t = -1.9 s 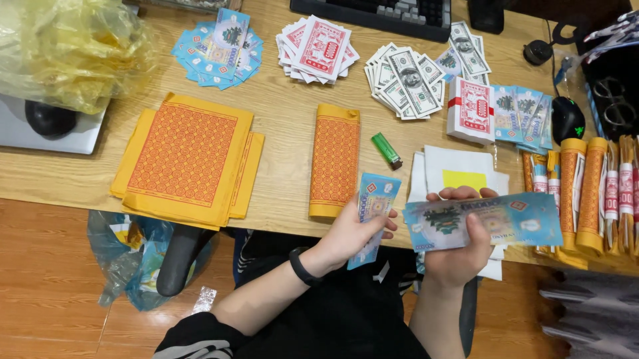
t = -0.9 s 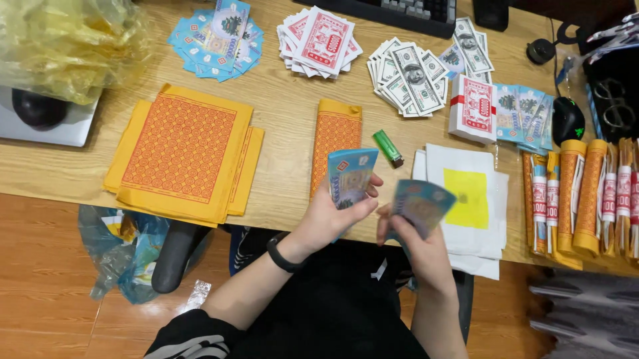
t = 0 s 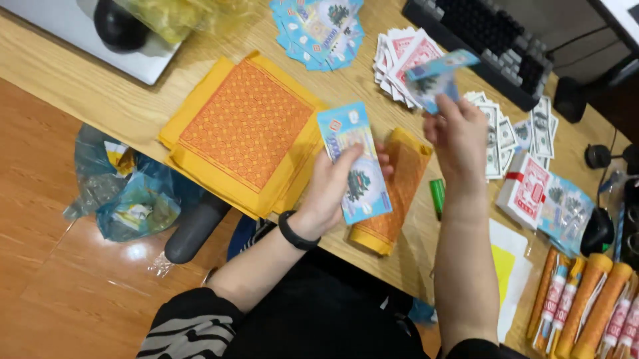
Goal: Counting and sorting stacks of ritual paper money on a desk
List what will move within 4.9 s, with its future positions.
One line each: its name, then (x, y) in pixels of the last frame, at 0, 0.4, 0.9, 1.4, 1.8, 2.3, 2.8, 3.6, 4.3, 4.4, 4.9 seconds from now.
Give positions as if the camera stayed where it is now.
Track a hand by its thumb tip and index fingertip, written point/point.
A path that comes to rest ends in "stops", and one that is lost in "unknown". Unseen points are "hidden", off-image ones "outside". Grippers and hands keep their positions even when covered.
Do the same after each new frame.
thick stack of blue paper money: (354, 163) (353, 156) (361, 158) (372, 179) (406, 236) (423, 244) (418, 261) (429, 265) (423, 248) (421, 245) (427, 248)
small bunch of blue paper money: (436, 82) (332, 29) (321, 29) stops
small bunch of blue paper money: hidden hidden hidden hidden (449, 235) (441, 280) (445, 269) (452, 276) (447, 270) (441, 266) (455, 266)
left hand: (367, 145)/(369, 140) (370, 143)/(370, 139) (375, 144)/(381, 144) (400, 175)/(386, 159) (431, 224)/(426, 222) (448, 256)/(447, 234) (447, 265)/(449, 254) (448, 275)/(447, 262) (448, 262)/(446, 244) (445, 268)/(441, 251) (447, 264)/(449, 253)
right hand: (437, 94)/(437, 97) (353, 47)/(354, 56) (351, 33)/(360, 34) (391, 184)/(392, 160) (446, 235)/(452, 233) (449, 275)/(452, 269) (442, 274)/(446, 257) (433, 276)/(437, 269) (441, 278)/(449, 262) (438, 273)/(439, 263) (453, 269)/(452, 256)

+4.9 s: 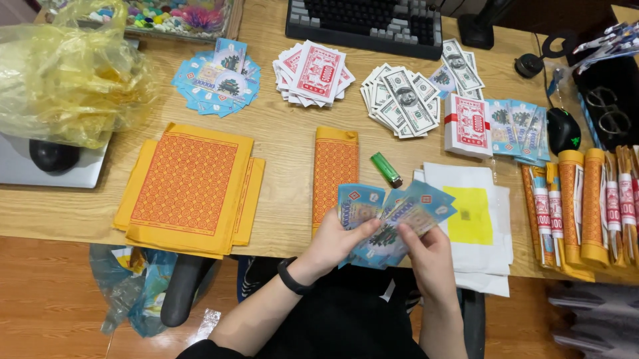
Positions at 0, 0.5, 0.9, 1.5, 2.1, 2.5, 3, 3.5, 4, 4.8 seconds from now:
thick stack of blue paper money: (359, 217) (360, 223) (364, 232) (377, 241) (370, 236) (359, 228) (331, 212) (265, 186) (214, 165) (196, 160)
small bunch of blue paper money: (404, 222) (415, 247) (456, 255) (459, 266) (444, 243) (443, 228) (377, 253) (331, 199) (274, 38) (220, 76)
left hand: (379, 223)/(382, 213) (386, 226)/(380, 218) (383, 230)/(387, 227) (399, 243)/(395, 236) (382, 225)/(390, 223) (371, 221)/(371, 221) (359, 231)/(362, 221) (305, 194)/(285, 170) (218, 148)/(219, 139) (206, 145)/(207, 140)
right hand: (402, 226)/(401, 215) (403, 242)/(413, 242) (449, 241)/(441, 225) (422, 252)/(425, 228) (409, 249)/(402, 224) (407, 235)/(399, 210) (351, 287)/(331, 264) (349, 220)/(349, 210) (275, 69)/(286, 70) (230, 90)/(240, 98)

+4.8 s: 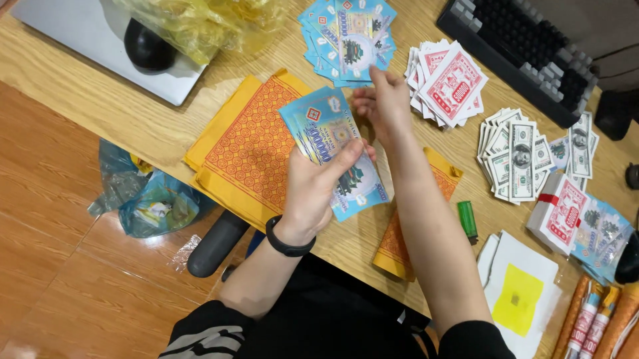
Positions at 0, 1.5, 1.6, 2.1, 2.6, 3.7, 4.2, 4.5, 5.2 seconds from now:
thick stack of blue paper money: (334, 153) (458, 294) (459, 295) (451, 285) (459, 286) (447, 277) (457, 298) (456, 300) (461, 305)
small bunch of blue paper money: hidden (497, 315) (497, 315) (500, 304) (496, 308) (492, 309) (546, 357) outside outside
left hand: (359, 144)/(354, 134) (485, 315)/(482, 295) (485, 317)/(484, 296) (474, 282)/(478, 280) (485, 306)/(484, 286) (468, 304)/(463, 279) (479, 315)/(471, 314) (479, 308)/(476, 311) (479, 312)/(478, 312)
right hand: (371, 66)/(374, 80) (477, 317)/(484, 305) (472, 319)/(487, 305) (487, 314)/(496, 294) (478, 329)/(490, 288) (470, 307)/(486, 290) (532, 358)/(523, 325) outside/(565, 340) outside/(513, 344)

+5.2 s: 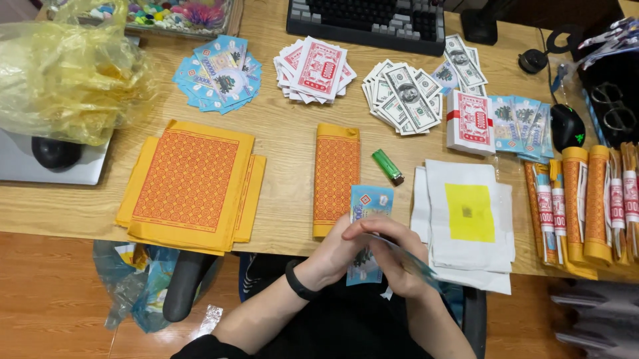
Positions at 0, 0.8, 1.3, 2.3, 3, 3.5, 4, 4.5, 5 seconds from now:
thick stack of blue paper money: (368, 229) (368, 238) (369, 236) (366, 231) (289, 185) (184, 160) (216, 153) (272, 168) (367, 226)
small bunch of blue paper money: (404, 254) (426, 226) (417, 243) (414, 251) (330, 212) (253, 71) (227, 61) (232, 64) (232, 64)
left hand: (385, 228)/(384, 229) (392, 233)/(396, 215) (389, 231)/(390, 225) (377, 219)/(383, 216) (327, 195)/(307, 179) (182, 143)/(192, 137) (225, 135)/(230, 134) (289, 156)/(281, 150) (379, 215)/(390, 214)
right hand: (374, 242)/(362, 227) (407, 237)/(398, 196) (384, 240)/(376, 216) (378, 230)/(362, 228) (344, 235)/(343, 218) (283, 63)/(281, 65) (240, 47)/(241, 52) (298, 172)/(291, 140) (423, 213)/(428, 233)

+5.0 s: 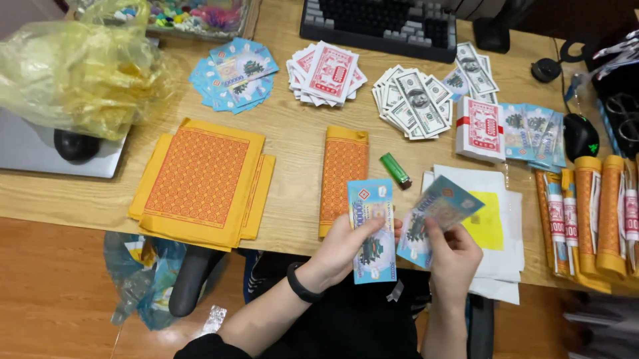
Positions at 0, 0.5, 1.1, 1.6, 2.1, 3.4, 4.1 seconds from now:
small bunch of blue paper money: (436, 219) (427, 239) (397, 226) (427, 219) (433, 228) (418, 225) (411, 241)
left hand: (384, 220)/(395, 219) (395, 230)/(394, 230) (389, 229)/(388, 218) (382, 208)/(382, 209) (387, 224)/(383, 221) (387, 227)/(387, 214) (391, 236)/(390, 222)
right hand: (428, 220)/(434, 240) (423, 242)/(424, 231) (385, 243)/(389, 231) (420, 225)/(430, 217) (423, 243)/(436, 223) (416, 231)/(418, 215) (400, 247)/(404, 222)

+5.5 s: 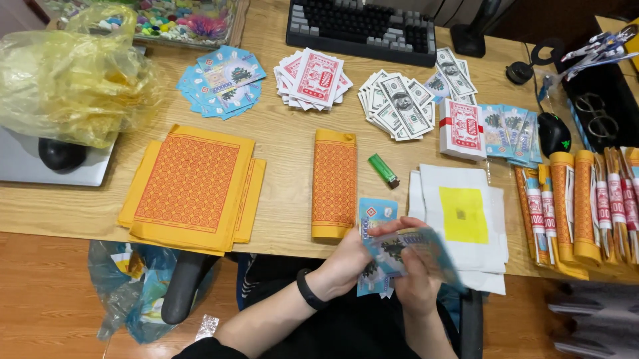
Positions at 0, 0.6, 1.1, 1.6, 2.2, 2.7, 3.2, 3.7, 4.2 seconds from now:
thick stack of blue paper money: (375, 244) (373, 241) (373, 243) (328, 200) (322, 201) (209, 160) (220, 159) (217, 156) (330, 203)
small bunch of blue paper money: (417, 254) (446, 233) (455, 236) (387, 243) (374, 221) (267, 101) (221, 67) (223, 78) (223, 78)
left hand: (395, 235)/(404, 229) (393, 255)/(390, 236) (393, 251)/(391, 232) (349, 216)/(351, 194) (349, 209)/(346, 192) (208, 144)/(215, 139) (229, 141)/(232, 140) (229, 141)/(230, 140) (346, 192)/(350, 174)
right hand: (405, 251)/(404, 223) (420, 232)/(416, 219) (422, 236)/(416, 224) (383, 239)/(383, 224) (368, 239)/(364, 232) (286, 105)/(287, 104) (246, 77)/(251, 79) (240, 69)/(249, 71) (353, 198)/(359, 194)

